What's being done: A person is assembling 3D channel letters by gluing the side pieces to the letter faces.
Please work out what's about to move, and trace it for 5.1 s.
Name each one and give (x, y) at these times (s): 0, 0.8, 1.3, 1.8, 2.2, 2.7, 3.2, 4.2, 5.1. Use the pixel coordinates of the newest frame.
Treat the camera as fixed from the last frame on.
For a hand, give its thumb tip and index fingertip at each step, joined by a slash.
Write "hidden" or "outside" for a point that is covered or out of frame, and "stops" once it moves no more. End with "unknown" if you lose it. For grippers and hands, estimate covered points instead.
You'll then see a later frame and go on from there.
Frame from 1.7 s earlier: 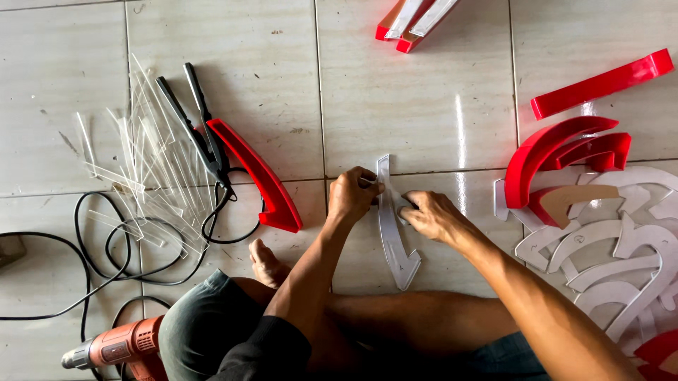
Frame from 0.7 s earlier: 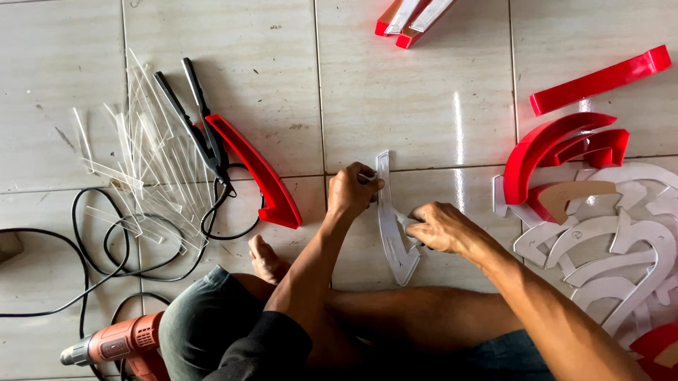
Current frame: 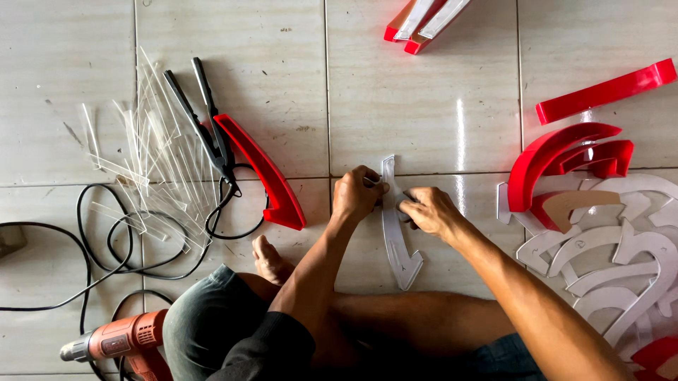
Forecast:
white flat numeral 1 plate: (392, 228) (374, 231) (367, 237) (362, 237) (363, 237) (366, 243) (357, 242) (327, 184) (171, 317)
red numeral 1 channel shell with brown paper face: (266, 173) (266, 173) (266, 173) (266, 173) (266, 173) (266, 173) (266, 173) (266, 173) (305, 178)
small white glue bottle: (404, 198) (449, 171) stops
left hand: (382, 186)/(376, 181) (383, 190)/(377, 182) (382, 188)/(378, 181) (381, 185)/(378, 180) (382, 187)/(377, 181) (383, 189)/(376, 180) (383, 189)/(377, 181) (207, 138)/(195, 119) (230, 173)/(267, 133)
right hand: (400, 206)/(405, 216) (440, 182)/(451, 164) (392, 208)/(398, 163) (387, 196)/(384, 161) (384, 193)/(385, 160) (390, 231)/(405, 197) (377, 241)/(400, 219) (375, 162)/(367, 160) (321, 189)/(318, 179)

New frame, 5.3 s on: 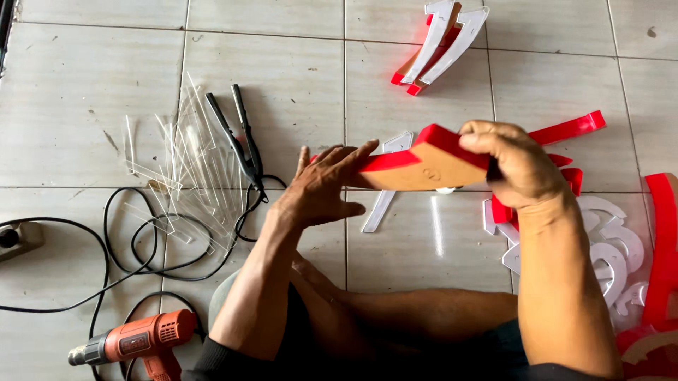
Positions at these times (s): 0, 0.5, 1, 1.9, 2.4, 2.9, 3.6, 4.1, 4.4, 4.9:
red numeral 1 channel shell with brown paper face: (408, 169) (400, 155) (407, 161) (406, 167) stops
left hand: (360, 214)/(375, 143) (395, 197)/(379, 183) (403, 194)/(385, 178) (403, 201)/(386, 182) (403, 203)/(388, 180) (402, 203)/(387, 180) (400, 200)/(386, 176) (397, 203)/(387, 176) (395, 205)/(387, 179) (399, 203)/(388, 182)
right hand: (465, 141)/(480, 155) (421, 191)/(423, 183) (405, 196)/(408, 186) (408, 192)/(404, 185) (408, 196)/(404, 191) (407, 197)/(403, 186) (411, 194)/(410, 181) stops

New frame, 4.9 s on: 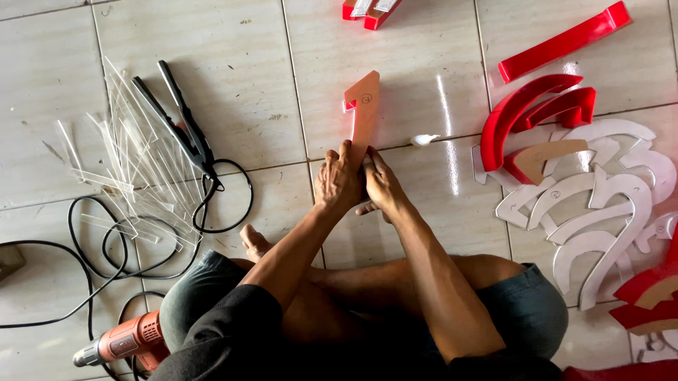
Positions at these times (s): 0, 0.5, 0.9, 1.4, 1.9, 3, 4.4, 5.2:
white flat numeral 1 plate: hidden hidden hidden hidden hidden hidden (372, 124) (397, 107)
red numeral 1 channel shell with brown paper face: (362, 128) (363, 130) (362, 129) (362, 131) (360, 130) (359, 118) (286, 85) (322, 113)
left hand: (363, 167)/(348, 144) (367, 163)/(348, 144) (369, 163)/(348, 143) (367, 165)/(347, 144) (366, 164)/(346, 143) (368, 155)/(347, 137) (311, 92)/(292, 91) (340, 121)/(311, 106)
right hand: (362, 154)/(366, 146) (364, 160)/(365, 158) (362, 200)/(357, 194) (354, 205)/(353, 190) (353, 203)/(352, 191) (358, 196)/(361, 182) (370, 181)/(390, 158) (356, 158)/(390, 144)

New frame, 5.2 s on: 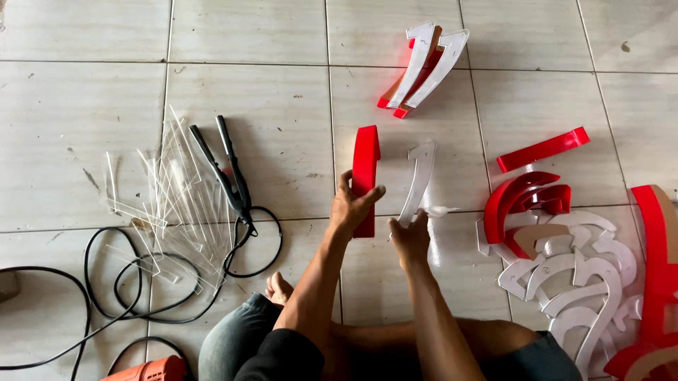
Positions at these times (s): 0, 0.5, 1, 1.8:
white flat numeral 1 plate: (420, 182) (412, 188) (386, 186) (450, 107)
red numeral 1 channel shell with brown paper face: (364, 180) (382, 184) (375, 189) (437, 113)
left hand: (383, 188)/(352, 172) (378, 221)/(378, 184) (377, 194)/(382, 192) (388, 167)/(380, 154)
right hand: (384, 221)/(411, 212) (392, 233)/(399, 228) (358, 237)/(393, 219) (408, 141)/(449, 135)

